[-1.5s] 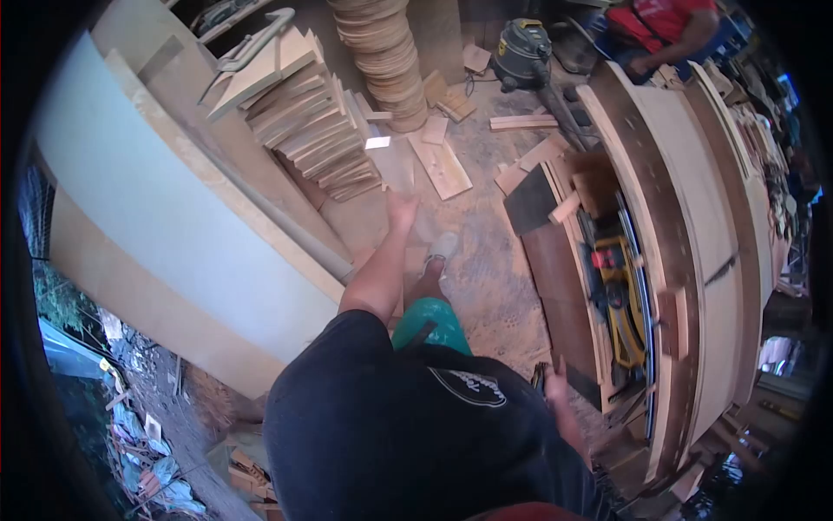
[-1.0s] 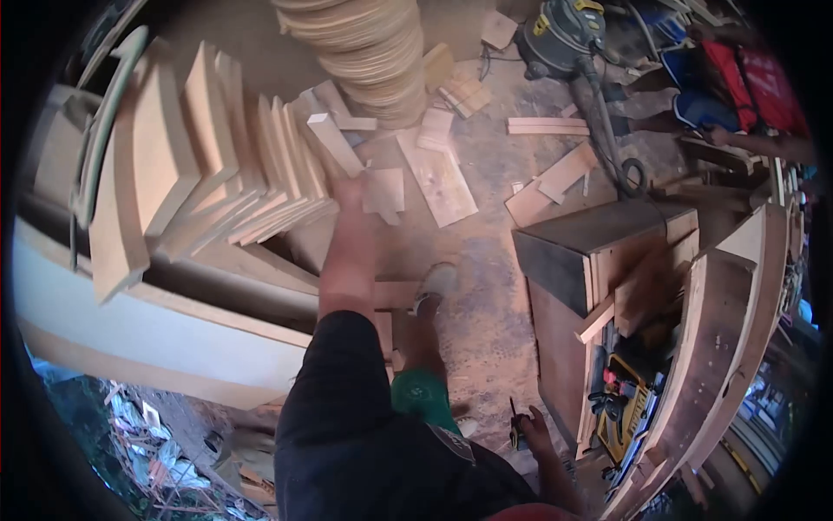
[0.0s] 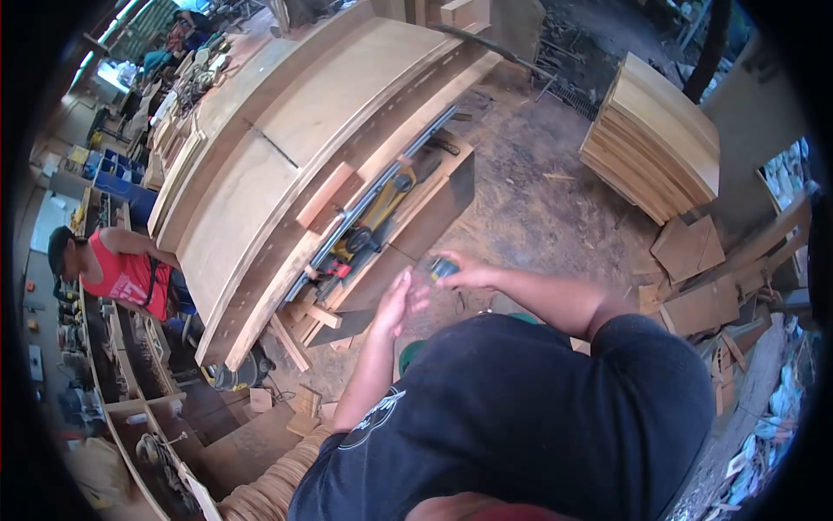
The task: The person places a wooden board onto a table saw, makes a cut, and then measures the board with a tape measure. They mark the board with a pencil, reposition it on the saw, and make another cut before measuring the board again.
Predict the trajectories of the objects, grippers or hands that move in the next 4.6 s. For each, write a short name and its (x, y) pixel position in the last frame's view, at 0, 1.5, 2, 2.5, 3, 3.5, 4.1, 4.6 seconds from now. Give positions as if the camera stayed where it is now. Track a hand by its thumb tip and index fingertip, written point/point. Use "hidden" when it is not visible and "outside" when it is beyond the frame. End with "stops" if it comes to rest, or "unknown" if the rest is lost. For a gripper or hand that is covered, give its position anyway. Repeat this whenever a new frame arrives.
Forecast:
wide light wooden board: (644, 150) (644, 150) (634, 152) (603, 172) (610, 169) (586, 151) (464, 157) (364, 216)
left hand: (402, 267)/(419, 269) (408, 66)/(393, 53) (633, 85)/(619, 77) (608, 90)/(592, 95) (639, 66)/(635, 60) (632, 55)/(615, 28) (341, 227)/(305, 218) (336, 322)/(331, 317)
right hand: (437, 281)/(437, 254) (603, 197)/(614, 204) (711, 181)/(722, 189) (709, 201)/(708, 210) (721, 198)/(722, 199) (686, 174)/(683, 166) (612, 101)/(602, 77) (485, 28)/(437, 17)

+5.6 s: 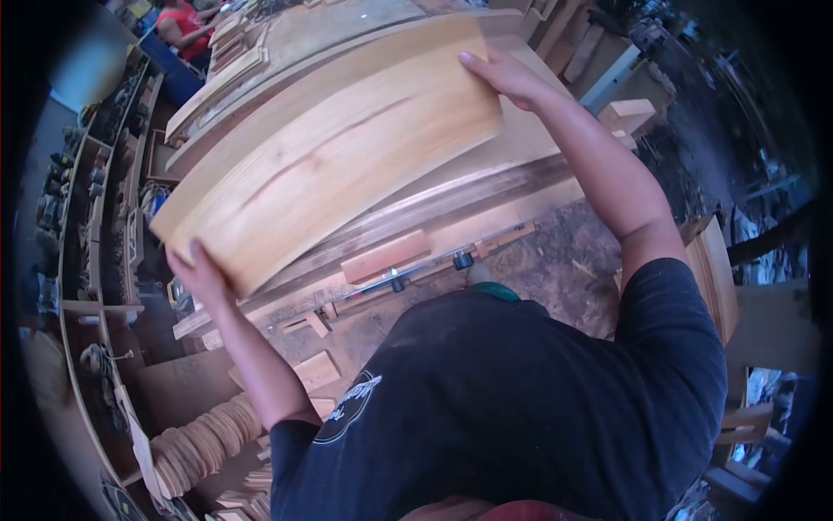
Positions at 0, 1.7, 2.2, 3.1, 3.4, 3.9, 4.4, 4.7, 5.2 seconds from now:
wide light wooden board: (332, 150) hidden (392, 102) (435, 149) (441, 159) (446, 159) (471, 152) (478, 168) (465, 173)

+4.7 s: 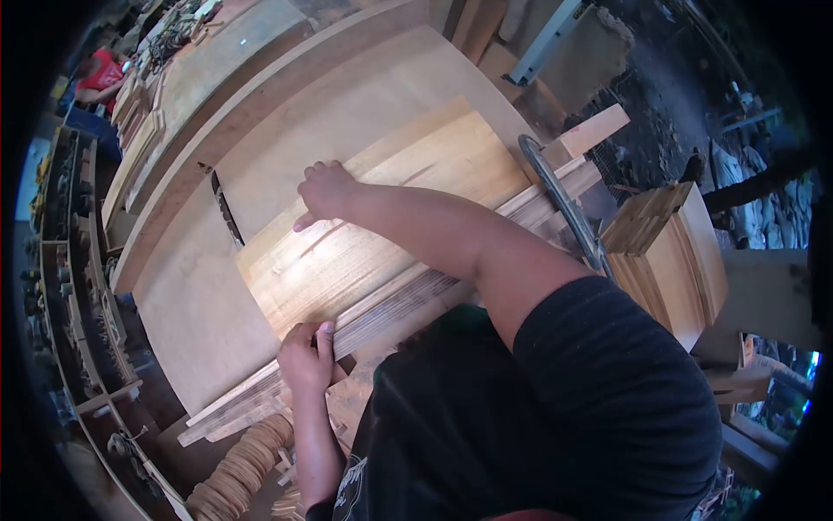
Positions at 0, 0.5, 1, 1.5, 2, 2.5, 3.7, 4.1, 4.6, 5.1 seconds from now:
wide light wooden board: (371, 228) (360, 234) (380, 213) (379, 213) (354, 236) (314, 249) (384, 217) (379, 216) (349, 220) (333, 224)
left hand: (328, 319)/(320, 326) (274, 320)/(260, 322) (288, 324)/(273, 320) (289, 324)/(271, 320) (285, 325)/(275, 312) (269, 345)/(267, 339) (339, 223)/(314, 181) (340, 223)/(317, 180) (306, 202)/(298, 182) (280, 212)/(273, 202)
right hand: (300, 226)/(313, 191) (305, 219)/(307, 186) (317, 227)/(316, 189) (331, 209)/(339, 171) (342, 205)/(340, 164) (342, 205)/(329, 164) (360, 204)/(356, 160) (360, 203)/(355, 159) (346, 183)/(336, 143) (372, 162)/(347, 134)

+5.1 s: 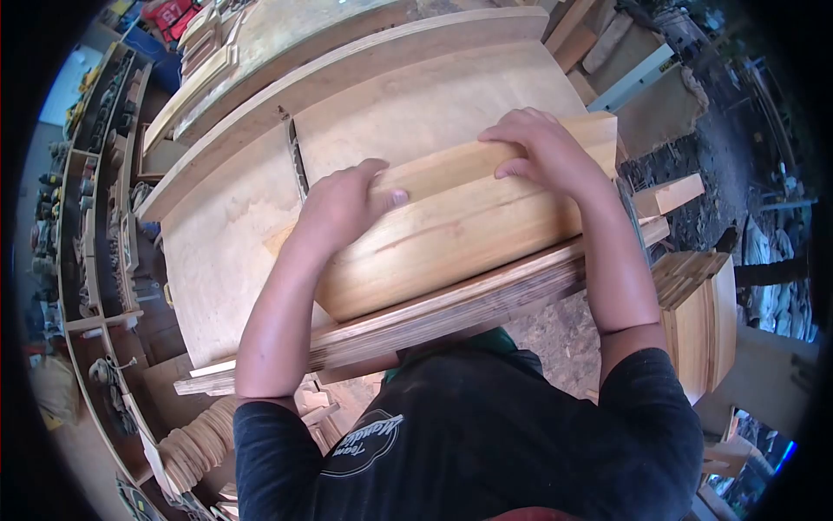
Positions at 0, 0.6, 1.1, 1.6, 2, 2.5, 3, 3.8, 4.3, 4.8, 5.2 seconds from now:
wide light wooden board: (449, 215) (389, 193) (402, 200) (445, 217) (462, 219) (462, 210) (461, 217) (437, 230) (400, 240) (407, 233) (392, 231)
left hand: (397, 186)/(385, 173) (283, 164)/(275, 179) (304, 178)/(313, 195) (362, 158)/(350, 173) (396, 169)/(382, 179) (407, 181)/(396, 174) (413, 179)/(403, 170) (401, 197)/(394, 171) (319, 308)/(320, 305) (333, 308)/(331, 303) (330, 307)/(327, 302)
right hand: (502, 166)/(486, 131) (527, 159)/(527, 142) (558, 175)/(559, 128) (530, 217)/(555, 182) (452, 186)/(463, 151) (460, 181)/(468, 152) (466, 179)/(471, 146) (442, 197)/(436, 158) (424, 202)/(418, 157) (399, 218)/(398, 169) (397, 218)/(390, 169)

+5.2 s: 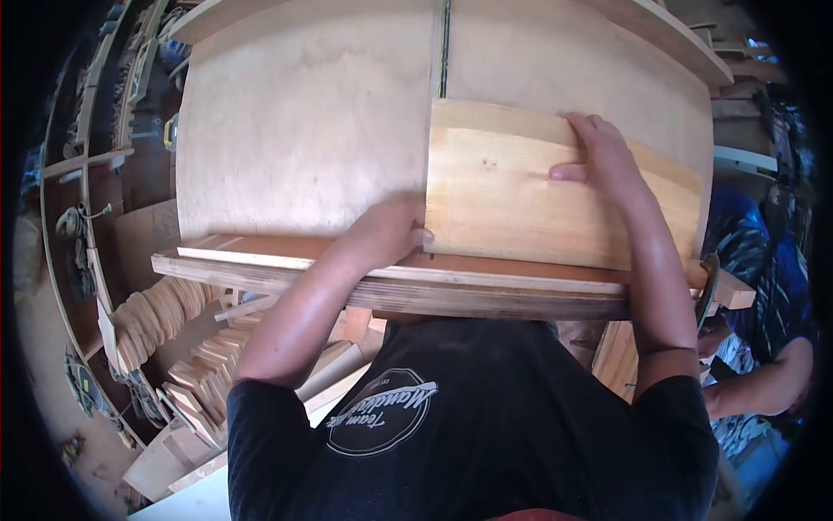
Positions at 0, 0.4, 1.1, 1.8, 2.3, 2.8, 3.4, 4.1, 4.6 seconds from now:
wide light wooden board: (553, 186) (551, 191) (581, 200) (567, 204) (579, 216) (570, 222) (615, 217) (717, 114) (582, 180)
left hand: (431, 233)/(425, 224) (430, 235)/(425, 225) (423, 236)/(420, 228) (440, 227)/(430, 219) (434, 231)/(421, 241) (388, 208)/(385, 233) (372, 178)/(392, 164) outside/(482, 8) (571, 111)/(523, 77)
right hand: (556, 172)/(571, 115) (557, 173)/(571, 115) (560, 177)/(588, 127) (661, 187)/(687, 181) (679, 198)/(694, 189) (696, 206)/(695, 194) (631, 235)/(637, 194) (755, 299)/(767, 235) (635, 232)/(611, 215)

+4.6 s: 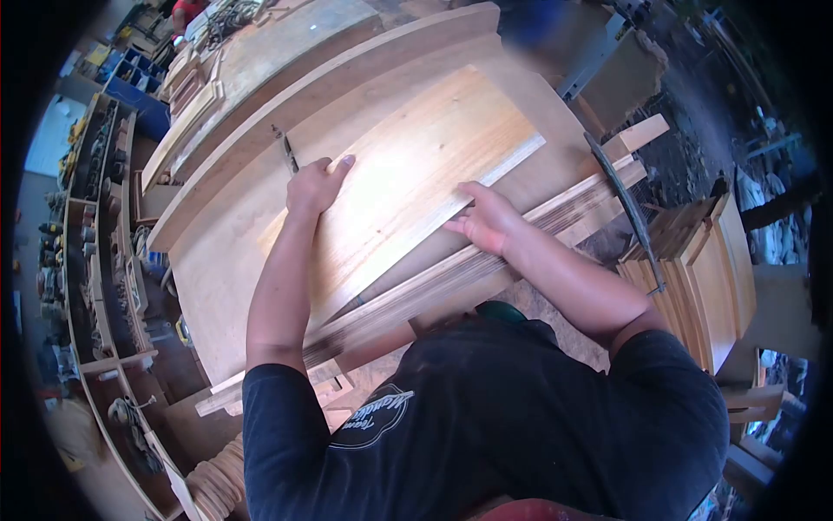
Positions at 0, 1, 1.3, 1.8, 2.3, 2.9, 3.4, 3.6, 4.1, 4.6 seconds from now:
wide light wooden board: (397, 189) (431, 218) (418, 215) (449, 194) (430, 205) (404, 214) (404, 213) (410, 214) (395, 221) (354, 213)
left hand: (351, 157)/(327, 162) (318, 263)/(300, 260) (344, 295)/(335, 290) (353, 295)/(344, 287) (351, 297)/(343, 281) (334, 323)/(328, 319) (335, 332)/(325, 330) (335, 337)/(327, 334) (334, 332)/(326, 329) (277, 261)/(298, 248)
right hand: (456, 182)/(445, 190) (422, 162)/(427, 145) (425, 158)/(429, 142) (431, 155)/(436, 137) (397, 193)/(402, 157) (404, 189)/(396, 154) (409, 191)/(399, 147) (410, 191)/(401, 147) (384, 191)/(381, 164) (366, 157)/(388, 127)

